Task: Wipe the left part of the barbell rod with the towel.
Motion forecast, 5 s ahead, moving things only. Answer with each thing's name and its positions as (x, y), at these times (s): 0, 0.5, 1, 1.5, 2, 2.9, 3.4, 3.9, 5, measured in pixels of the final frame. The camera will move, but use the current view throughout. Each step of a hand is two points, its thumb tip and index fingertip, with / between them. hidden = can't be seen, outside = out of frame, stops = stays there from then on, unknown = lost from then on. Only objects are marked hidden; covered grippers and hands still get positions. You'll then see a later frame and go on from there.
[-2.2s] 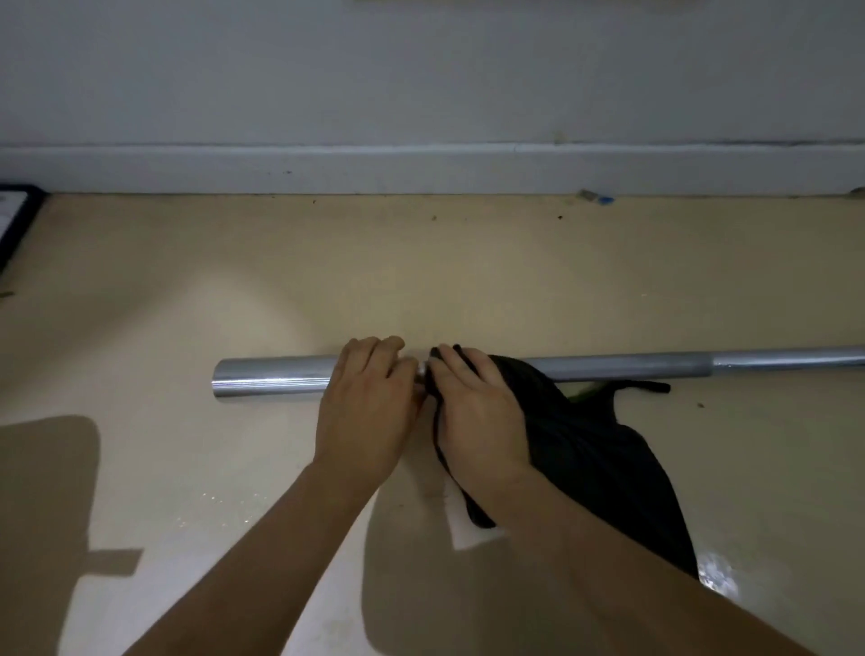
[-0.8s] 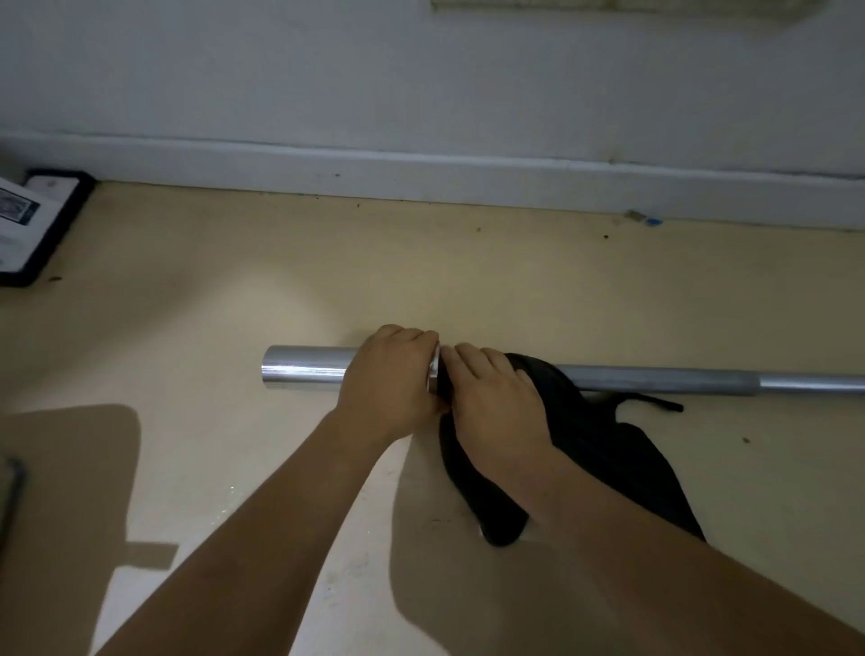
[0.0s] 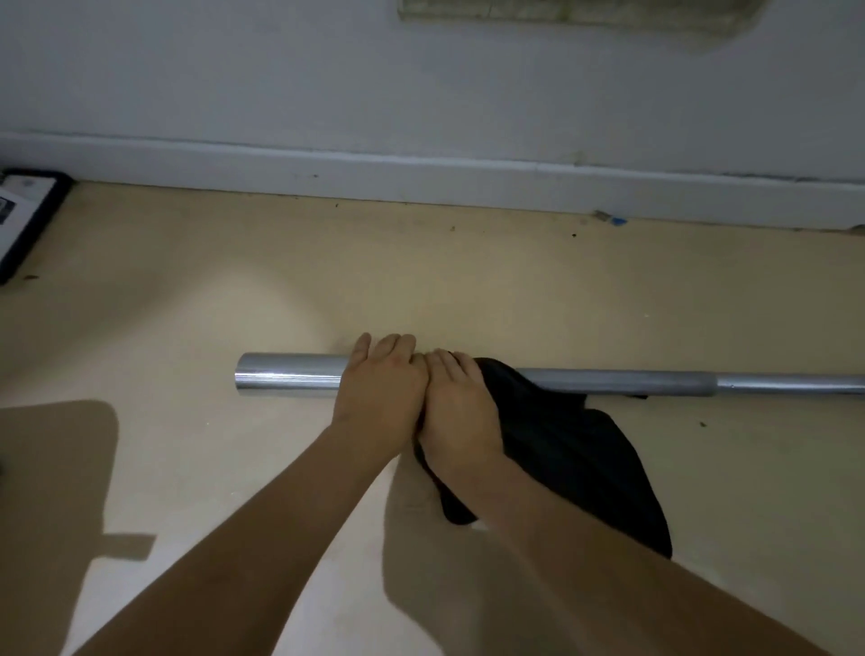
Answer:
black and green towel: (561, 444) (478, 460) (486, 457) (603, 455) (594, 453) (665, 459) (573, 434) (562, 451) (656, 417)
steel barbell rod: (781, 384) (798, 395) (801, 394) (806, 398) (807, 402) (802, 382) (794, 361) (788, 344) (821, 336)
left hand: (414, 385)/(423, 355) (409, 406)/(419, 364) (400, 430)/(409, 383) (390, 430)/(408, 392) (407, 415)/(426, 384) (399, 398)/(419, 374) (406, 373)/(421, 370) (404, 357)/(409, 364) (523, 360)/(530, 308)
right hand: (428, 404)/(422, 370) (493, 408)/(475, 374) (492, 404)/(477, 363) (465, 406)/(449, 368) (449, 403)/(437, 369) (592, 392)/(579, 368) (450, 378)/(441, 341) (489, 354)/(474, 322) (760, 355)/(740, 331)

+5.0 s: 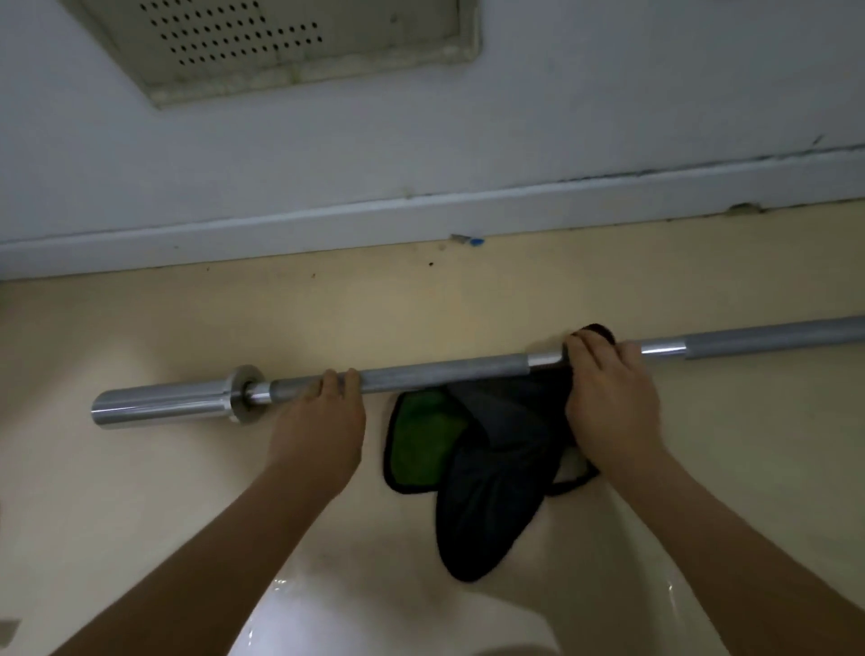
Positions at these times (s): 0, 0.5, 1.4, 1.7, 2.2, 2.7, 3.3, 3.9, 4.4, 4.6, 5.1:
black and green towel: (493, 453) (488, 469) (488, 453) (430, 435) (408, 437) (402, 443) (381, 460) (405, 459) (481, 475) (426, 528) (492, 499)
steel barbell rod: (646, 350) (632, 362) (504, 404) (415, 410) (382, 414) (392, 433) (388, 474) (416, 494) (616, 466) (631, 459) (665, 464)
left hand: (342, 413)/(351, 357) (351, 423)/(351, 366) (251, 458)/(273, 391) (228, 442)/(255, 376) (227, 432)/(251, 389) (234, 443)/(251, 388) (222, 490)/(238, 469) (224, 469)/(228, 437) (282, 510)/(280, 457) (409, 504)/(399, 418) (392, 512)/(393, 425)
right hand: (587, 377)/(579, 350) (542, 378)/(545, 370) (409, 406)/(402, 388) (361, 413)/(357, 382) (345, 410)/(338, 399) (312, 409)/(315, 403) (271, 451)/(254, 432) (315, 464)/(306, 446) (567, 467)/(547, 441) (436, 490)/(430, 461) (556, 468)/(535, 425)

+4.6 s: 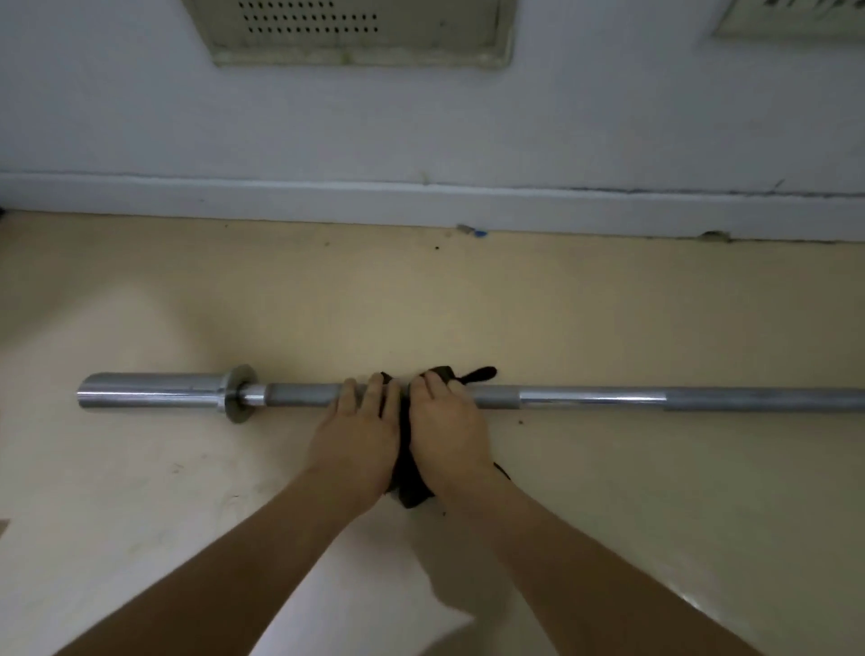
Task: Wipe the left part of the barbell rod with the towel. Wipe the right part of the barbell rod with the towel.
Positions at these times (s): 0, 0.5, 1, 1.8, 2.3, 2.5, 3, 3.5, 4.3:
black and green towel: (408, 467) (469, 450) (559, 454) (575, 449) (496, 464) (453, 484) (388, 490) (320, 429) (24, 519)
steel barbell rod: (592, 398) (618, 399) (604, 408) (640, 370) (647, 395) (616, 397) (446, 390) (369, 378) (229, 435)
left hand: (394, 448)/(395, 371) (379, 452)/(389, 376) (519, 483)/(531, 395) (505, 432)/(524, 351) (436, 440)/(473, 374) (279, 415)/(336, 364) (187, 436)/(229, 386) (224, 423)/(239, 367) outside
right hand: (421, 436)/(418, 411) (528, 427)/(514, 391) (653, 438)/(638, 388) (679, 406)/(677, 368) (534, 418)/(535, 380) (476, 411)/(473, 394) (325, 401)/(325, 389) (226, 387)/(237, 374) (54, 484)/(80, 447)

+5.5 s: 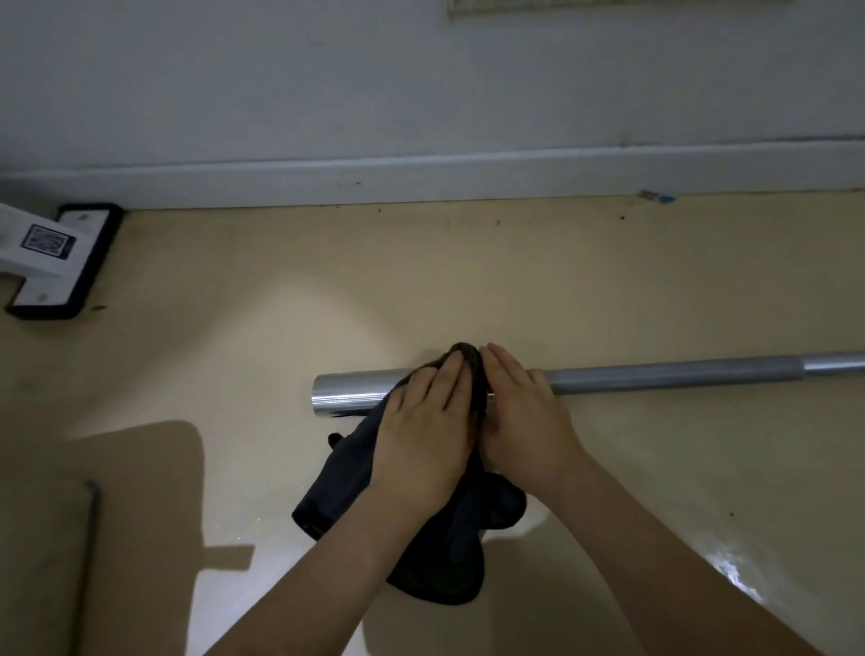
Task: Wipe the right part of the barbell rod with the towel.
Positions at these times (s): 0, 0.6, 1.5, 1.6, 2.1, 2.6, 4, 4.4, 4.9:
black and green towel: (446, 521) (429, 494) (389, 460) (402, 483) (363, 470) (384, 467) (441, 480) (486, 500) (371, 492)
steel barbell rod: (831, 363) (818, 365) (801, 352) (802, 353) (778, 355) (753, 317) outside outside (856, 313)
left hand: (463, 415)/(459, 367) (430, 419)/(426, 368) (359, 415)/(384, 402) (379, 447)/(396, 447) (321, 392)/(316, 348) (370, 410)/(385, 357) (464, 430)/(467, 415) (473, 461)/(482, 388) (457, 468)/(482, 401)
right hand: (479, 404)/(480, 341) (470, 408)/(475, 345) (471, 389)/(477, 354) (471, 389)/(475, 342) (461, 421)/(468, 355) (451, 359)/(457, 317) (525, 402)/(527, 393) (525, 414)/(529, 392) (514, 380)/(522, 377)

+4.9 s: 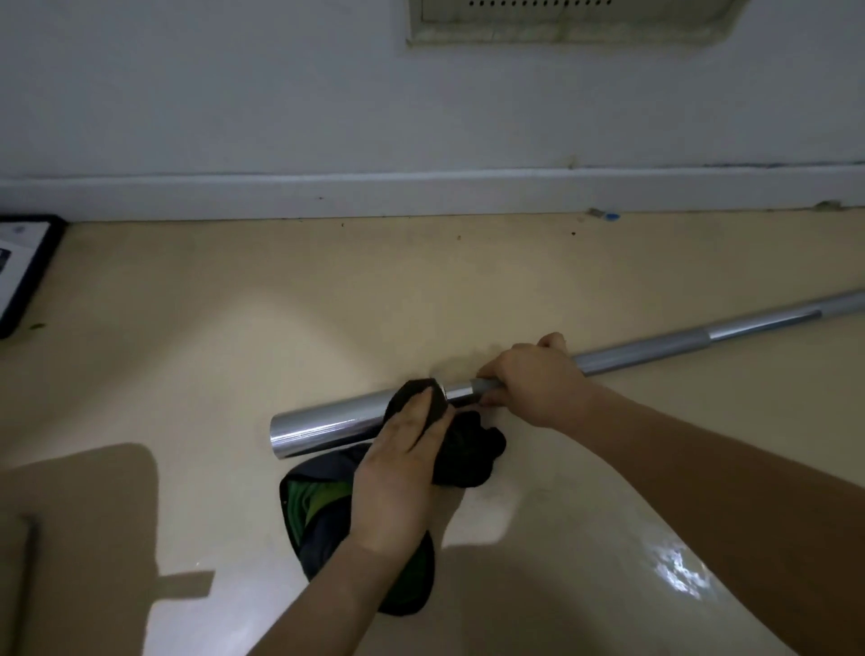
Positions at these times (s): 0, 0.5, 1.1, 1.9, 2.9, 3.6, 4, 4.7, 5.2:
black and green towel: (338, 507) (335, 500) (341, 502) (349, 536) (353, 479) (389, 459) (403, 467) (418, 455) (430, 448)
steel barbell rod: (765, 321) (770, 318) (704, 341) (685, 314) (637, 302) (698, 280) (720, 276) (735, 269) (732, 276)
left hand: (424, 478)/(447, 411) (417, 473)/(442, 403) (284, 461)/(277, 407) (326, 484)/(344, 408) (283, 385)/(300, 356) (325, 412)/(332, 381) (338, 400)/(336, 375) (428, 355)/(430, 324) (409, 393)/(415, 353)
right hand: (476, 389)/(484, 386) (477, 383)/(482, 354) (411, 453)/(408, 396) (334, 446)/(336, 390) (392, 402)/(372, 334) (444, 397)/(428, 330) (467, 434)/(461, 357) (435, 387)/(419, 323) (466, 382)/(449, 317)

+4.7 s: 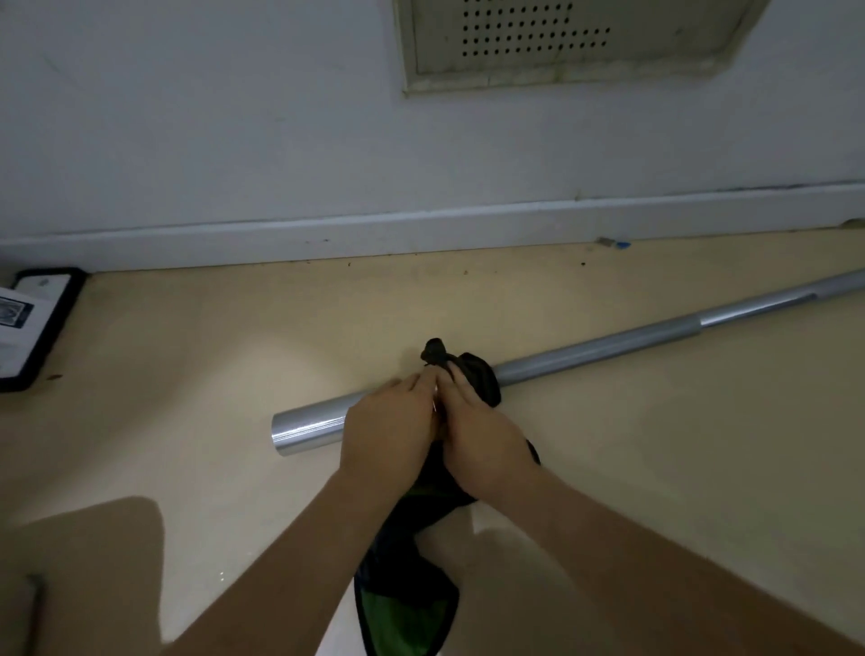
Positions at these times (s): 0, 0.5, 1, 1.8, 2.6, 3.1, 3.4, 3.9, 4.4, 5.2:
black and green towel: (426, 507) (439, 500) (434, 524) (410, 517) (399, 535) (380, 533) (371, 503) (375, 494) (355, 500) (374, 524)
steel barbell rod: (757, 306) (753, 315) (736, 316) (723, 344) (654, 371) (664, 354) (688, 343) (701, 317) (703, 311) (654, 317)
left hand: (434, 400)/(435, 366) (415, 439)/(421, 396) (429, 453)/(423, 390) (381, 430)/(377, 399) (283, 427)/(284, 421) (369, 482)/(349, 398) (306, 463)/(298, 404) (362, 429)/(341, 385) (308, 444)/(301, 395) (296, 440)/(296, 400)
right hand: (443, 432)/(424, 366) (474, 427)/(454, 360) (444, 430)/(438, 373) (433, 467)/(412, 394) (367, 447)/(385, 376) (350, 446)/(327, 363) (429, 429)/(402, 366) (469, 377)/(465, 372) (461, 361)/(457, 361) (370, 418)/(359, 366)

